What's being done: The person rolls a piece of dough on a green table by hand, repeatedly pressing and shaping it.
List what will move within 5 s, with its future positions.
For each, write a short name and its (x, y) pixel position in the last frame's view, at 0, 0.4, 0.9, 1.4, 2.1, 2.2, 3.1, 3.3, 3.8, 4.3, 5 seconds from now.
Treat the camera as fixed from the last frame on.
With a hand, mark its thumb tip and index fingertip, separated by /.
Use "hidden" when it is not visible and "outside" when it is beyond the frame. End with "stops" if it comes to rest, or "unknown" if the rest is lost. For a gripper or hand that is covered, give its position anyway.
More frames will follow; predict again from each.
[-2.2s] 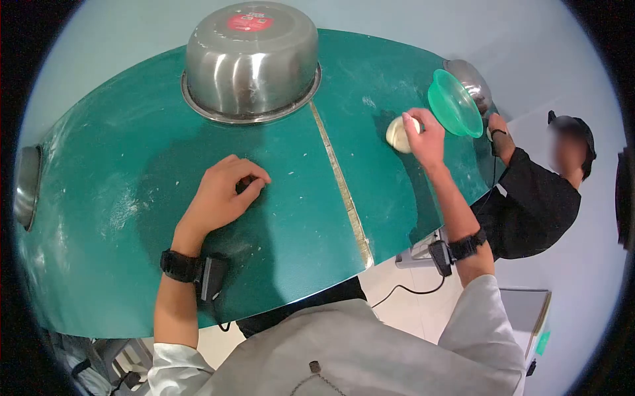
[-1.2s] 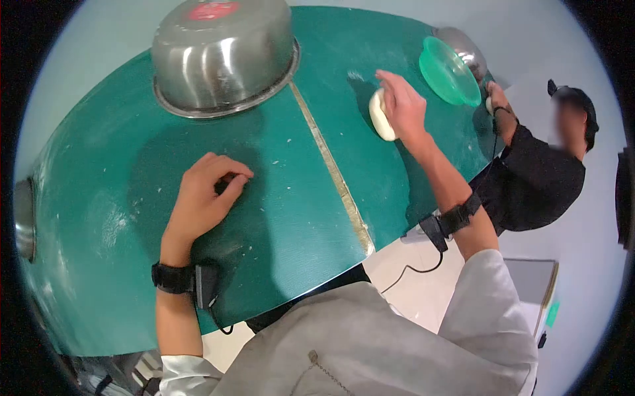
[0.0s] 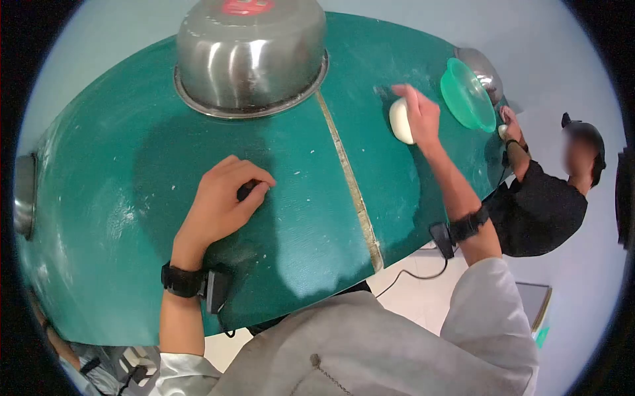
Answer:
ball of white dough: (403, 121) (408, 136) (393, 154) (374, 143) (398, 149) (384, 148) (400, 141) (399, 130) (396, 111) (410, 160) (403, 135)
right hand: (408, 88)/(399, 90) (399, 127)/(409, 110) (399, 156)/(391, 141) (350, 119)/(364, 125) (394, 133)/(396, 120) (372, 142)/(370, 125) (395, 120)/(397, 117) (357, 130)/(364, 125) (402, 70)/(399, 80) (417, 133)/(408, 122) (406, 88)/(394, 102)

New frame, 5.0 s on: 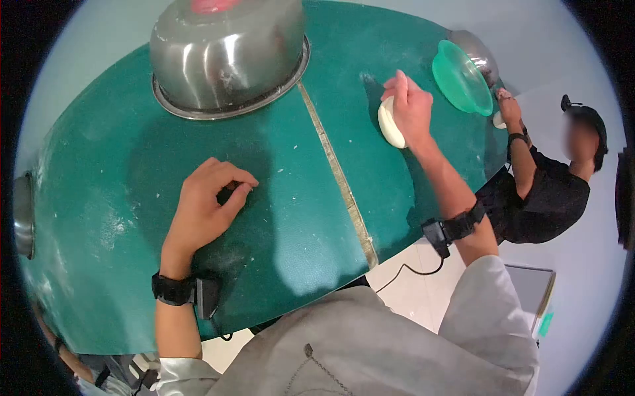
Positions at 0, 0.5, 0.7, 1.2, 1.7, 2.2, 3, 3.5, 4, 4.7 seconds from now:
ball of white dough: (393, 123) (404, 146) (393, 141) (389, 113) (391, 137) (384, 107) (391, 165) (391, 117) (398, 144) (391, 107)
right hand: (393, 73)/(382, 88) (405, 125)/(406, 128) (373, 125)/(380, 127) (391, 75)/(387, 82) (385, 123)/(391, 120) (383, 67)/(383, 80) (368, 170)/(369, 148) (388, 80)/(382, 84) (403, 130)/(400, 120) (396, 62)/(383, 77)

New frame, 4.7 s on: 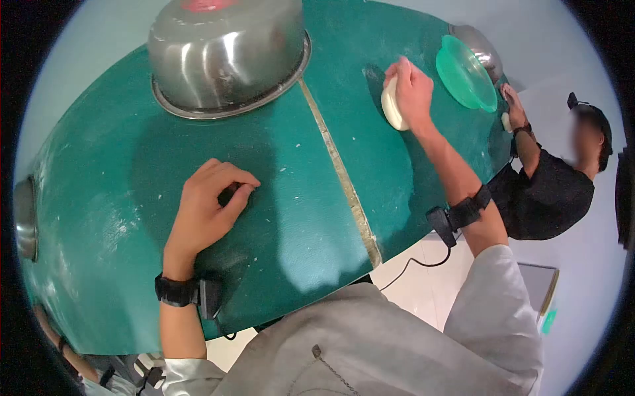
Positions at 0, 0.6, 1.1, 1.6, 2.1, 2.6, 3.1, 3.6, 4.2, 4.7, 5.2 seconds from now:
ball of white dough: (395, 103) (396, 123) (386, 100) (385, 147) (381, 132) (377, 118) (361, 131) (366, 101) (366, 125) (365, 93) (390, 106)
right hand: (399, 58)/(386, 73) (389, 99)/(389, 103) (384, 45)/(371, 63) (372, 111)/(383, 121) (339, 153)/(349, 148) (383, 87)/(369, 82) (348, 120)/(348, 111) (363, 61)/(356, 77) (349, 102)/(359, 105) (359, 54)/(354, 66) (391, 61)/(384, 77)

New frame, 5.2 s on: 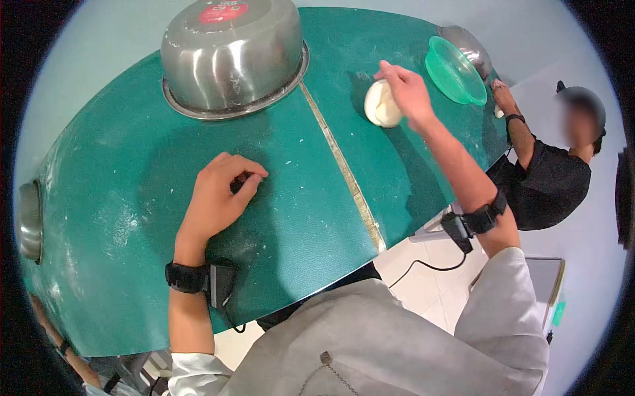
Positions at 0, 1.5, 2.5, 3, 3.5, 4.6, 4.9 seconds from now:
ball of white dough: (383, 103) (393, 122) (382, 107) (383, 122) (378, 94) (383, 131) (376, 114)
right hand: (381, 62)/(376, 78) (408, 113)/(401, 98) (390, 70)/(375, 83) (385, 101)/(376, 106) (381, 52)/(369, 75) (379, 108)/(375, 104) (371, 75)/(367, 81)

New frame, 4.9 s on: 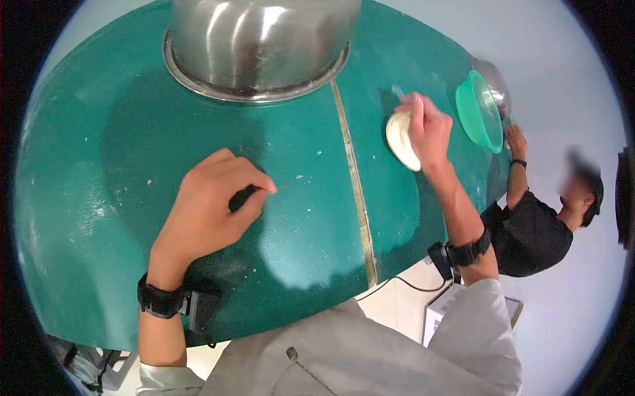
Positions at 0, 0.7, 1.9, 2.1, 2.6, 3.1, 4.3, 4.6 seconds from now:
ball of white dough: (403, 140) (414, 166) (421, 157) (410, 150) (409, 129) (425, 169) (422, 168) (412, 168)
right hand: (413, 97)/(403, 99) (436, 135)/(423, 129) (424, 133)/(426, 126) (392, 135)/(397, 138) (417, 87)/(412, 98) (458, 131)/(438, 138) (443, 170)/(435, 142) (420, 140)/(410, 132)

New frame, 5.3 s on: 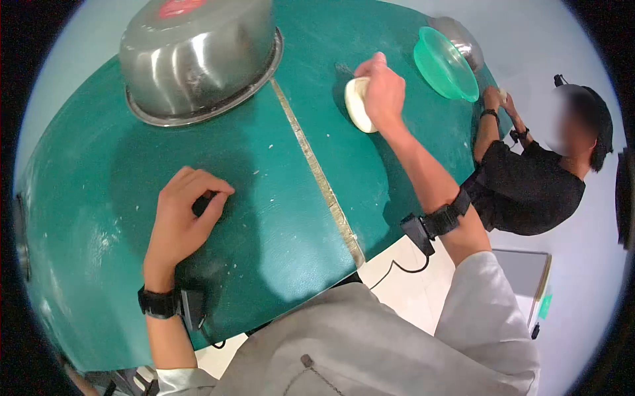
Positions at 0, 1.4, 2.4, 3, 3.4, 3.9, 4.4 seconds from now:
ball of white dough: (361, 104) (366, 99) (347, 140) (368, 145) (364, 133) (359, 120) hidden
right hand: (372, 56)/(356, 78) (380, 55)/(362, 74) (310, 96)/(329, 107) (379, 113)/(371, 120) (326, 140)/(336, 141) (365, 80)/(351, 85) (309, 128)/(317, 123)

